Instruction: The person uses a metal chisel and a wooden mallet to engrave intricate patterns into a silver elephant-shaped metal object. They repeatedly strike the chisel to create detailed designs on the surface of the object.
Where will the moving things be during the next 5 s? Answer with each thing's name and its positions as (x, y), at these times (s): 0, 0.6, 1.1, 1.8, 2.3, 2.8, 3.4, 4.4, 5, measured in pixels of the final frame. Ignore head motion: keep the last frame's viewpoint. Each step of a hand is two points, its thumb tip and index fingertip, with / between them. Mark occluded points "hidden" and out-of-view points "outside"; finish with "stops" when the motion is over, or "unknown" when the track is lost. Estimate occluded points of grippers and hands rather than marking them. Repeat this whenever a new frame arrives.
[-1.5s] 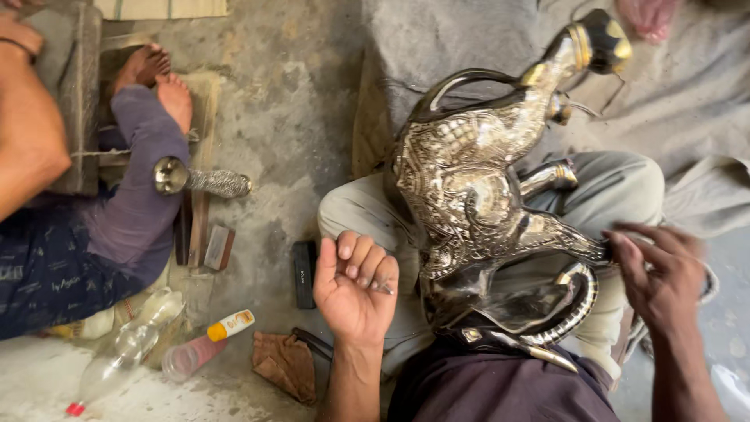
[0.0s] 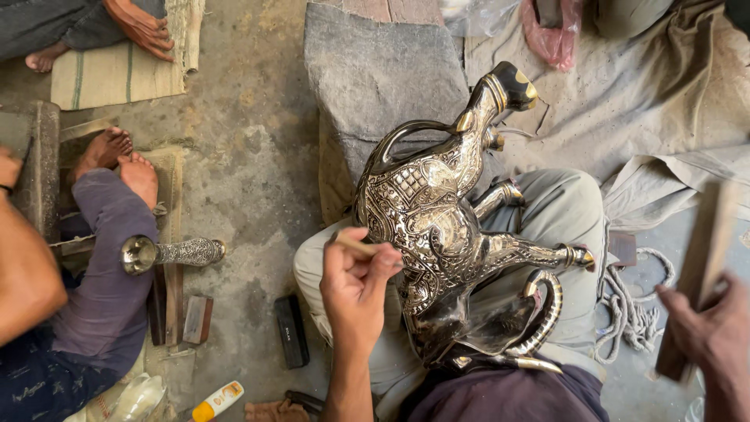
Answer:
small metal chisel: (369, 250) (400, 225) (397, 223) (399, 217) (399, 219) (399, 215) (408, 217) (370, 231) (406, 225)
long wooden mallet stick: (698, 279) (504, 168) (387, 174) (396, 171) (476, 170) (454, 154) (458, 171) (429, 169) (436, 162)
left hand: (386, 251)/(368, 233) (420, 223)/(401, 214) (412, 220)/(403, 218) (413, 215)/(407, 217) (415, 214)/(409, 219) (415, 214)/(409, 211) (422, 219)/(415, 216) (375, 226)/(379, 219) (422, 223)/(417, 222)
right hand: (667, 285)/(705, 282) (532, 180)/(525, 144) (468, 163)/(441, 144) (482, 164)/(453, 143) (499, 170)/(485, 148) (522, 153)/(500, 121) (508, 168)/(483, 140) (493, 155)/(464, 121) (504, 163)/(475, 123)

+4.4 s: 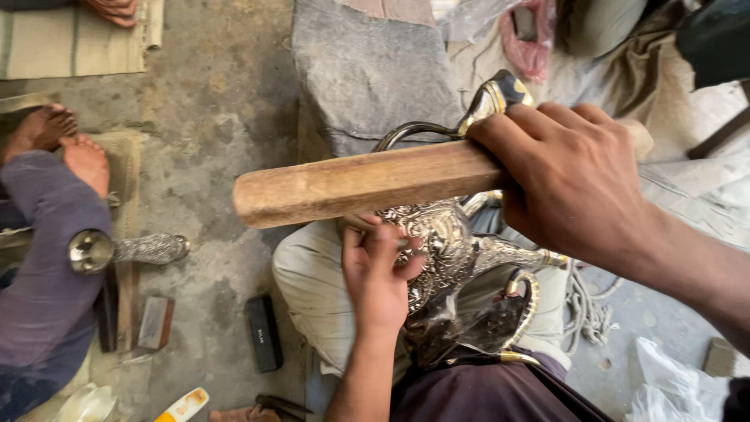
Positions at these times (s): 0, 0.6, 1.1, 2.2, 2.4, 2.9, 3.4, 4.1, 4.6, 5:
small metal chisel: (375, 231) (410, 226) (404, 227) (402, 220) (404, 223) (407, 222) (404, 220) (407, 229) (418, 225) (416, 225)
long wooden mallet stick: (445, 171) (451, 165) (461, 166) (412, 160) (482, 162) (483, 169) (443, 173) (500, 188) (462, 127) (445, 157)
left hand: (382, 227)/(383, 219) (427, 225)/(421, 224) (421, 225)/(412, 222) (418, 220)/(412, 221) (423, 218)/(416, 221) (421, 218)/(413, 219) (422, 221)/(414, 221) (424, 224)/(417, 216) (433, 228)/(424, 228) (431, 231)/(424, 230)
right hand: (510, 162)/(487, 126) (519, 170)/(497, 129) (493, 158)/(477, 132) (484, 155)/(467, 129) (484, 158)/(470, 138) (493, 157)/(483, 144) (505, 170)/(489, 149) (544, 182)/(528, 160) (518, 181)/(514, 139) (519, 172)/(507, 152)

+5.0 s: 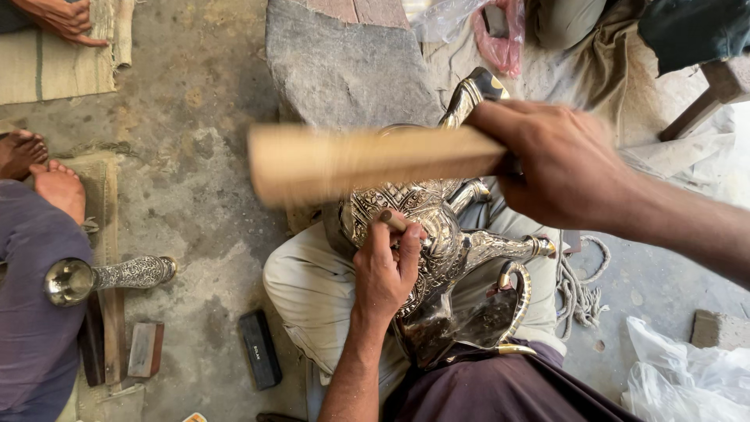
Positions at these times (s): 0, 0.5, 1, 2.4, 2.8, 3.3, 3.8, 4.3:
long wooden mallet stick: (422, 155) (417, 147) (414, 154) (464, 168) (463, 177) (486, 179) (344, 221) (374, 216)
left hand: (415, 228)/(408, 227) (414, 227)/(408, 229) (410, 227)/(405, 229) (411, 225)/(408, 224) (410, 224)/(404, 222) (404, 229)/(398, 227) (404, 242)/(396, 236) (403, 239)/(399, 233)
right hand: (494, 164)/(480, 145) (489, 176)/(480, 151) (498, 155)/(473, 131) (495, 165)/(482, 161) (504, 166)/(486, 157) (517, 174)/(495, 152) (444, 219)/(442, 188) (469, 213)/(467, 182)

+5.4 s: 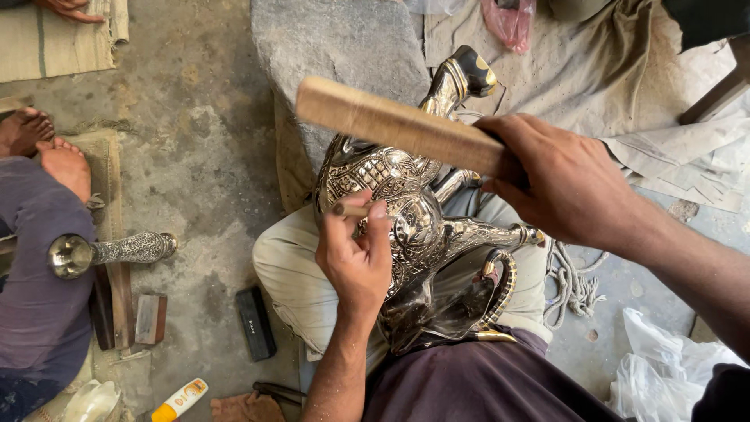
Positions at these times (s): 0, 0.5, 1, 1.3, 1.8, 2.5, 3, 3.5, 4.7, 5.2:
small metal chisel: (362, 212) (403, 195) (401, 192) (401, 192) (400, 192) (399, 192) (399, 192) (397, 189) hidden hidden
long wooden mallet stick: (445, 141) (571, 122) (520, 84) (569, 108) (546, 102) (531, 90) (550, 50) (533, 99) (403, 169) (462, 172)
left hand: (378, 209)/(366, 201) (422, 191)/(408, 183) (420, 191)/(407, 186) (423, 190)/(407, 178) (423, 191)/(407, 177) (421, 192)/(408, 187) (418, 192)/(405, 181) (416, 191)/(404, 179) (412, 198)/(398, 193) (409, 198)/(393, 185)
right hand: (485, 186)/(483, 128) (557, 116)/(525, 89) (563, 103)/(542, 69) (567, 113)/(550, 85) (561, 115)/(537, 84) (543, 103)/(530, 79) (534, 113)/(532, 74) (539, 96)/(528, 84) (495, 172)/(495, 145) (506, 162)/(503, 142)

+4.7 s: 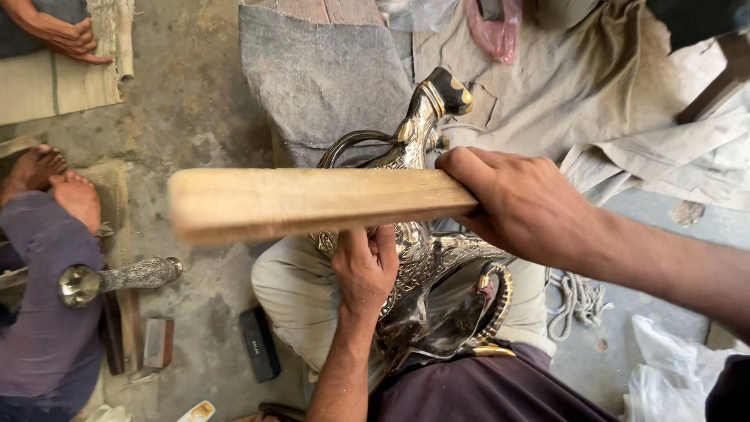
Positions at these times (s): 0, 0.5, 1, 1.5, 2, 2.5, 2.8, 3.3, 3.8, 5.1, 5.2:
small metal chisel: hidden hidden (354, 224) (354, 222) (355, 220) (356, 218) (350, 218) (379, 210) (376, 209) (375, 213) (375, 207)
long wooden mallet stick: (369, 197) (427, 196) (437, 165) (426, 197) (361, 201) (417, 175) (430, 171) (467, 145) (415, 153) (433, 159) (396, 112)
left hand: (388, 220)/(375, 216) (385, 221)/(369, 208) (370, 222)/(360, 217) (376, 220)/(362, 207) (374, 220)/(363, 210) (372, 218)/(368, 217) (370, 215)/(365, 210) (397, 216)/(382, 205) (395, 216)/(380, 211) (392, 215)/(379, 202) (390, 213)/(377, 198)
right hand: (458, 196)/(457, 170) (469, 185)/(465, 166) (471, 167)/(495, 159) (457, 180)/(467, 169) (444, 176)/(446, 159) (453, 164)/(462, 154) (487, 169)/(494, 152) (506, 147)/(494, 131) (489, 151)/(472, 135) (489, 154)/(468, 138) (467, 165)/(455, 139)

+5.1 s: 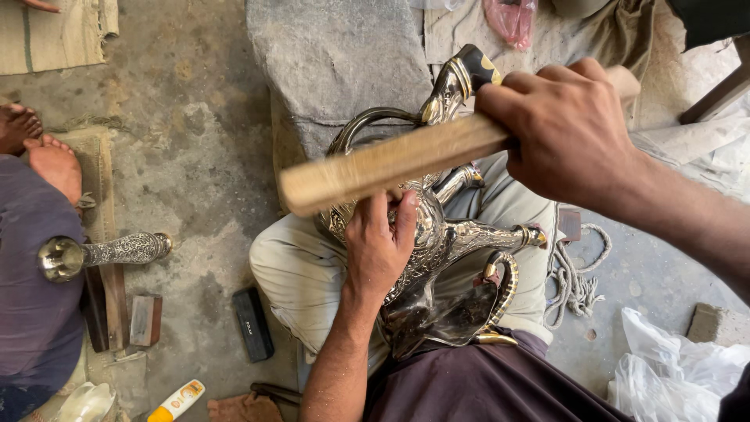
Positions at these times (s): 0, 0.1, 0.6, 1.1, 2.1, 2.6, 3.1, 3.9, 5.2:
small metal chisel: (394, 193) (396, 186) (394, 193) (387, 194) (387, 191) (387, 194) (345, 241) (423, 189) (424, 181)
long wooden mallet stick: (459, 140) (427, 85) (454, 147) (406, 137) (389, 114) (404, 147) (563, 109) (486, 110) (495, 88)
left hand: (412, 196)/(398, 182) (411, 194)/(398, 177) (410, 196)/(396, 185) (407, 196)/(395, 187) (403, 196)/(394, 190) (405, 196)/(397, 192) (355, 235)/(340, 220) (437, 207)/(420, 182) (434, 205)/(420, 181)
right hand: (519, 137)/(499, 118) (497, 147)/(487, 118) (510, 128)/(502, 120) (487, 133)/(481, 126) (488, 131)/(478, 100) (502, 146)/(492, 129) (545, 192)/(560, 168) (537, 161)/(544, 118) (541, 153)/(543, 126)

